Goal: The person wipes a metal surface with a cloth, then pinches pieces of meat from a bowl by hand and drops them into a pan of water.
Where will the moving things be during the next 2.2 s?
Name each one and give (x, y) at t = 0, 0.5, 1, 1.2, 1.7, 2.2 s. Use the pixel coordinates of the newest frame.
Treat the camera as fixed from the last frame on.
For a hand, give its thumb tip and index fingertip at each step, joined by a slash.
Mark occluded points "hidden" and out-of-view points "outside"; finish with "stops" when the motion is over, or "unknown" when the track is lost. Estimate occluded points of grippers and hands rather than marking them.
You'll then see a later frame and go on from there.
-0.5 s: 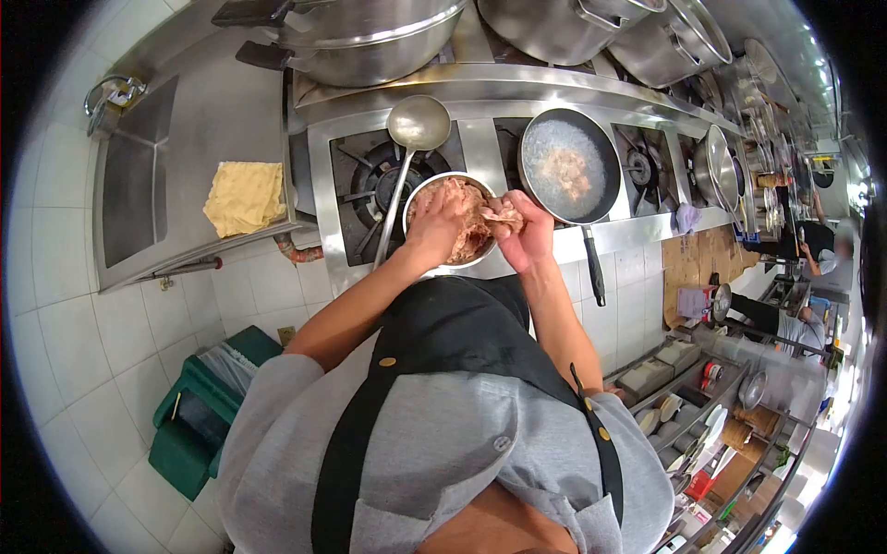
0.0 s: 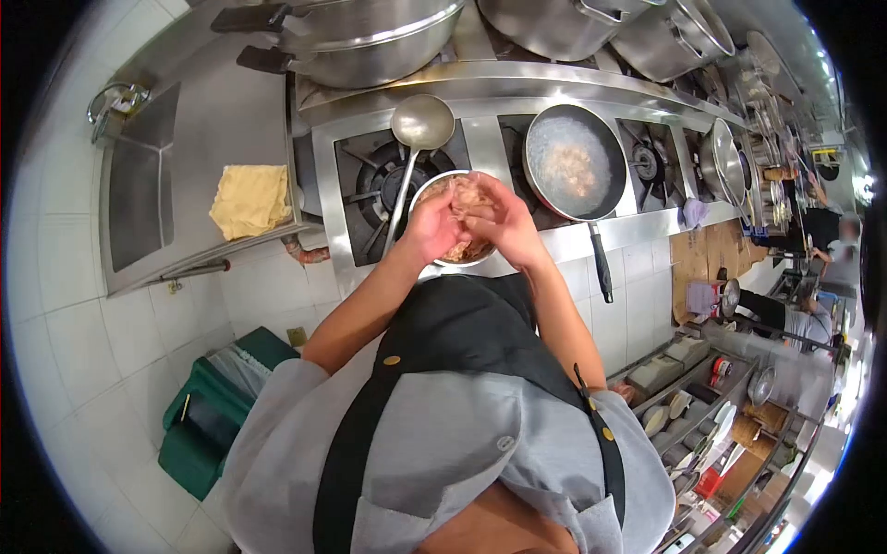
clump of raw meat pieces: (471, 205) (479, 209) (480, 220) (484, 218) (518, 228) (516, 223)
left hand: (460, 191)/(474, 188) (464, 202)/(476, 187) (478, 217)/(478, 211) (476, 212)/(476, 207) (456, 224)/(460, 206) (453, 231)/(460, 218)
right hand: (469, 212)/(468, 183) (488, 220)/(489, 188) (479, 232)/(480, 205) (490, 223)/(493, 207) (514, 205)/(520, 204) (518, 232)/(517, 208)

